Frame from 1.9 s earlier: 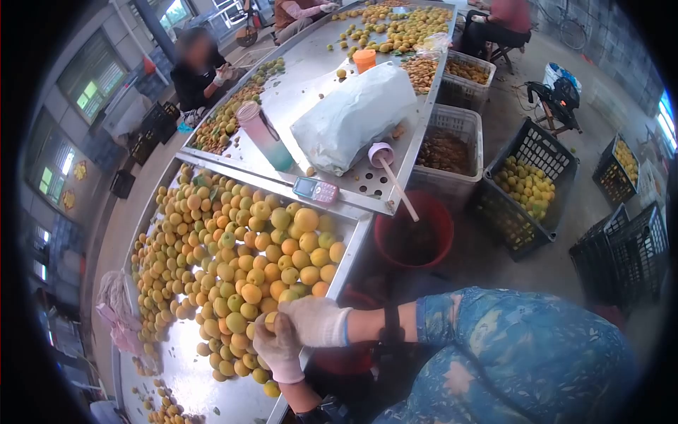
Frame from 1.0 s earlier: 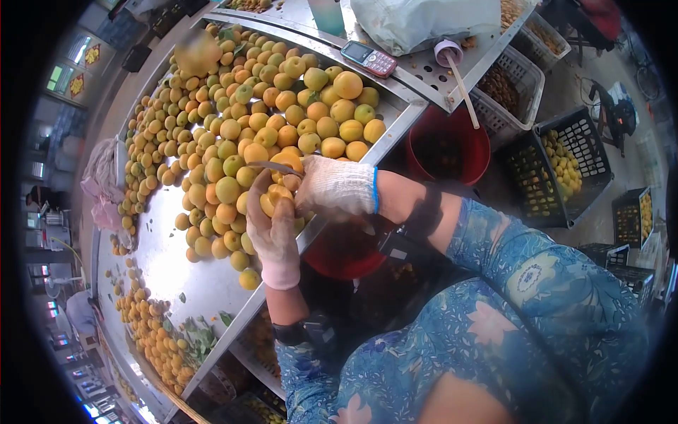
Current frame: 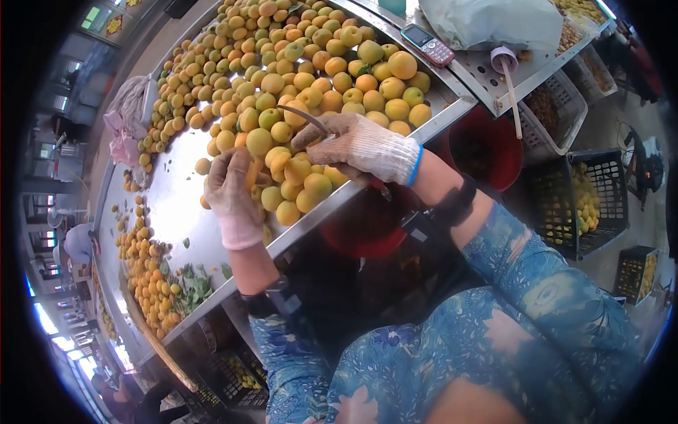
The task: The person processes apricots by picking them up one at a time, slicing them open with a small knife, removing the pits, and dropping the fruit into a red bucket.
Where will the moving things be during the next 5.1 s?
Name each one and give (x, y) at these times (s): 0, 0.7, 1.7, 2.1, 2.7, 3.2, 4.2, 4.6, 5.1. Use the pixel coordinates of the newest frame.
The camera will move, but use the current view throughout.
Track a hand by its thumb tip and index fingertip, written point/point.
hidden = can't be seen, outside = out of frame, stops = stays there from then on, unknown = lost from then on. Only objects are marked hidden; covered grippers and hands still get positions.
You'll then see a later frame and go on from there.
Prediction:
red-handled curved pitting knife: (333, 136) (370, 128) (343, 116) (340, 133) (320, 159) (321, 152) (308, 151) (307, 152) (297, 145)
yellow apricot: hidden hidden (230, 164) (317, 140) (300, 164) (285, 143) (286, 140) (290, 138) (295, 142)
left hand: (246, 151)/(248, 146) (266, 192)/(254, 189) (230, 165)/(233, 156) (318, 142)/(324, 126) (267, 153)/(303, 143) (256, 146)/(283, 122) (276, 140)/(296, 125) (283, 135)/(285, 122) (304, 138)/(292, 126)
right hand: (313, 162)/(302, 141) (358, 99)/(355, 110) (340, 129)/(333, 123) (341, 143)/(340, 117) (319, 172)/(322, 151) (310, 166)/(319, 131) (306, 166)/(320, 123) (308, 166)/(321, 124) (315, 169)/(320, 126)

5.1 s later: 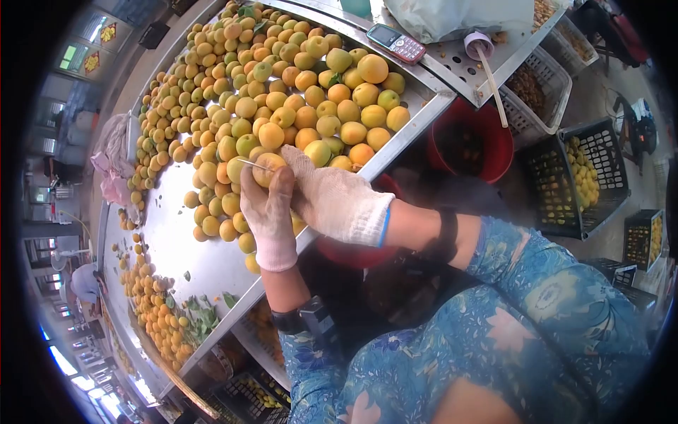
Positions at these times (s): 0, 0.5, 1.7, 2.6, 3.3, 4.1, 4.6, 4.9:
red-handled curved pitting knife: (271, 172) (295, 189) (288, 187) (319, 144) (309, 150) (379, 114) (364, 128) (369, 113)
yellow apricot: (269, 170) (284, 175) (290, 185) (290, 169) (269, 186) (334, 187) (331, 198) (323, 174)
left hand: (275, 165)/(265, 153) (273, 169)/(281, 162) (308, 177)/(297, 169) (294, 179)/(282, 152) (229, 179)/(265, 156) (307, 155)/(331, 146) (340, 178)/(330, 167) (289, 155)/(292, 151)
right hand: (293, 195)/(293, 148) (302, 200)/(301, 164) (309, 198)/(309, 191) (306, 172)/(302, 165) (309, 168)/(310, 149) (387, 40)/(355, 60) (376, 48)/(355, 70) (387, 39)/(373, 54)

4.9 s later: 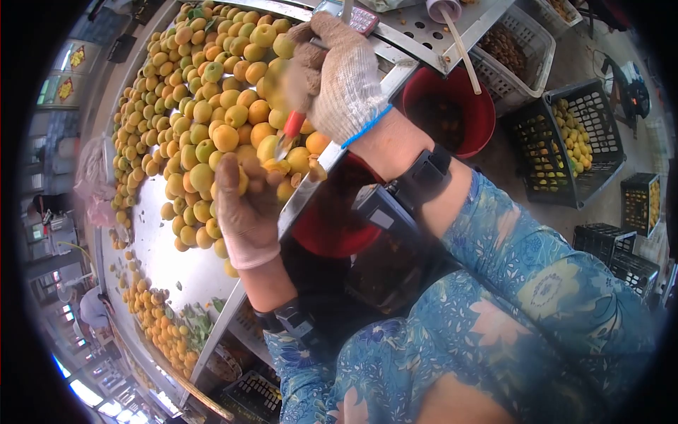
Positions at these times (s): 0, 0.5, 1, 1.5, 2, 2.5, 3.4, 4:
red-handled curved pitting knife: (305, 102) (350, 77) (358, 60) (377, 58) (259, 107) (250, 149) (254, 195) (262, 191)
golden-yellow apricot: hidden hidden hidden hidden (195, 143) (232, 169) (228, 200) (230, 187)
left hand: (230, 162)/(237, 156) (286, 164)/(256, 173) (223, 268)/(205, 275) (201, 170)/(177, 152) (184, 140)/(197, 126) (202, 164)/(234, 145) (221, 182)/(221, 171) (181, 202)/(228, 163)
right hand: (313, 15)/(299, 35) outside/(360, 13) (339, 23)/(340, 35) (367, 17)/(371, 21) (263, 118)/(245, 92) (253, 164)/(244, 113) (260, 220)/(246, 186) (267, 217)/(270, 148)

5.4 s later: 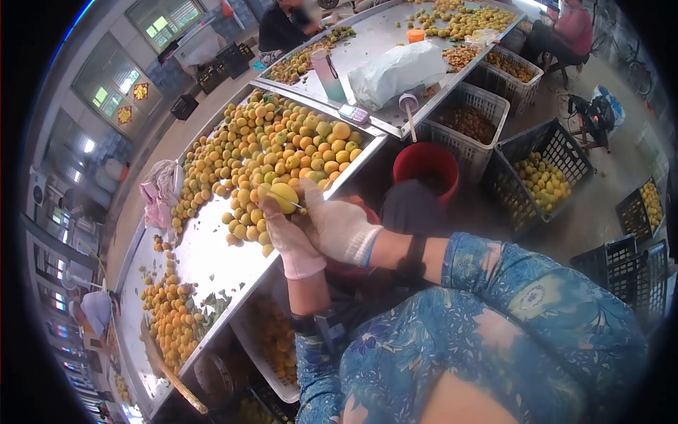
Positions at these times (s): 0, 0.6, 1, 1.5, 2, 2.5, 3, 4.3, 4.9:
red-handled curved pitting knife: (302, 209) (309, 214) (314, 218) (310, 237) (326, 210) (329, 214) hidden (320, 232) (317, 223)
golden-yellow apricot: (282, 198) (302, 182) (287, 205) (288, 221) (319, 210) (315, 210) (324, 216) (320, 229) (312, 221)
left hand: (264, 196)/(282, 183) (309, 182)/(294, 172) (288, 197)/(283, 197) (270, 215)/(277, 204) (341, 210)/(318, 200) (304, 198)/(306, 198) (341, 212)/(325, 210) (340, 222)/(321, 213) (331, 216)/(303, 203)
right hand: (302, 221)/(310, 181) (320, 212)/(320, 172) (312, 230)/(311, 188) (311, 247)/(313, 205) (331, 217)/(330, 206) (336, 216)/(334, 207) (338, 226)/(337, 221) (329, 237)/(331, 231) (324, 230)/(327, 223)

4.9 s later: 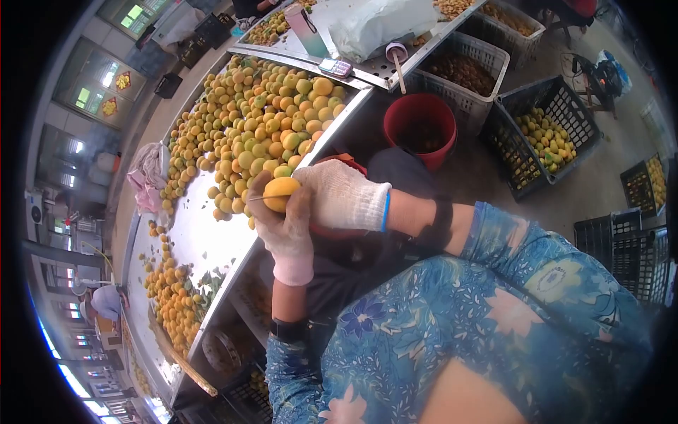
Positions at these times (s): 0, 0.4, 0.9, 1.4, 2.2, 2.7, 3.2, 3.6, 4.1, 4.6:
red-handled curved pitting knife: (290, 195) (328, 155) (312, 171) (303, 159) (286, 169) (289, 202) (319, 144) (330, 116) (338, 125) (338, 130)
golden-yellow apricot: (282, 195) (291, 201) (289, 195) (265, 175) (267, 192) (289, 212) (303, 200) (318, 203) (340, 206) (350, 215)
left hand: (302, 188)/(271, 174) (313, 203)/(275, 178) (309, 195)/(284, 174) (269, 169)/(256, 164) (254, 186)/(269, 163) (279, 186)/(285, 171) (275, 186)/(295, 175) (281, 177)/(326, 175) (311, 174)/(351, 191) (345, 185)/(358, 196)
right hand: (298, 203)/(302, 194) (306, 180)/(306, 175) (289, 186)/(285, 194) (275, 166)/(272, 171) (278, 170)/(283, 165) (281, 209)/(281, 198) (302, 114)/(292, 127) (323, 56)/(289, 83) (313, 77)/(292, 108) (320, 79)/(293, 135)

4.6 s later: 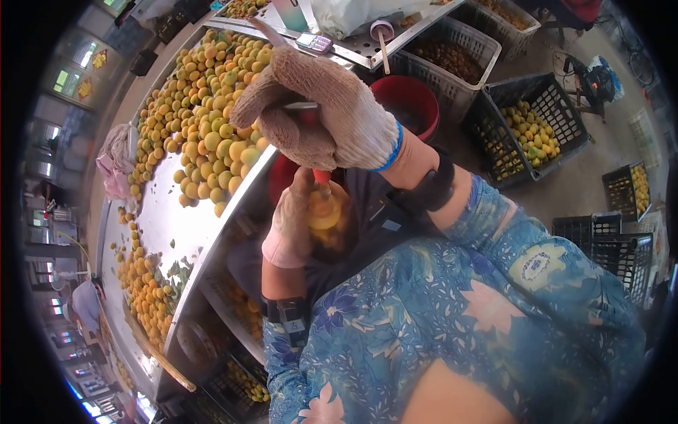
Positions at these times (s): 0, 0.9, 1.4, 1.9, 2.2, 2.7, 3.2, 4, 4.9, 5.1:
red-handled curved pitting knife: (311, 117) (304, 120) (347, 106) (364, 102) (329, 120) (348, 114) (276, 128) (238, 99) (242, 123) (236, 130)
golden-yellow apricot: (323, 212) (304, 199) hidden hidden hidden hidden hidden hidden hidden hidden
green apricot: hidden hidden hidden hidden hidden hidden hidden (226, 120) (228, 136) (225, 142)
left hand: (318, 179)/(333, 189) (266, 162)/(303, 153) (219, 122)/(233, 126) (187, 251)/(190, 253) (203, 257)/(197, 257) (237, 164)/(223, 153) (236, 165)/(230, 139) (199, 115)/(227, 104) (215, 125)/(219, 123) (218, 128)/(218, 125)
right hand: (293, 50)/(255, 122) (332, 25)/(295, 50) (376, 42)/(357, 49) (368, 71)/(364, 80) (323, 93)/(316, 105) (333, 83)/(333, 102) (270, 138)/(275, 136) (239, 105)/(234, 77) (239, 135)/(241, 124) (235, 141)/(237, 142)

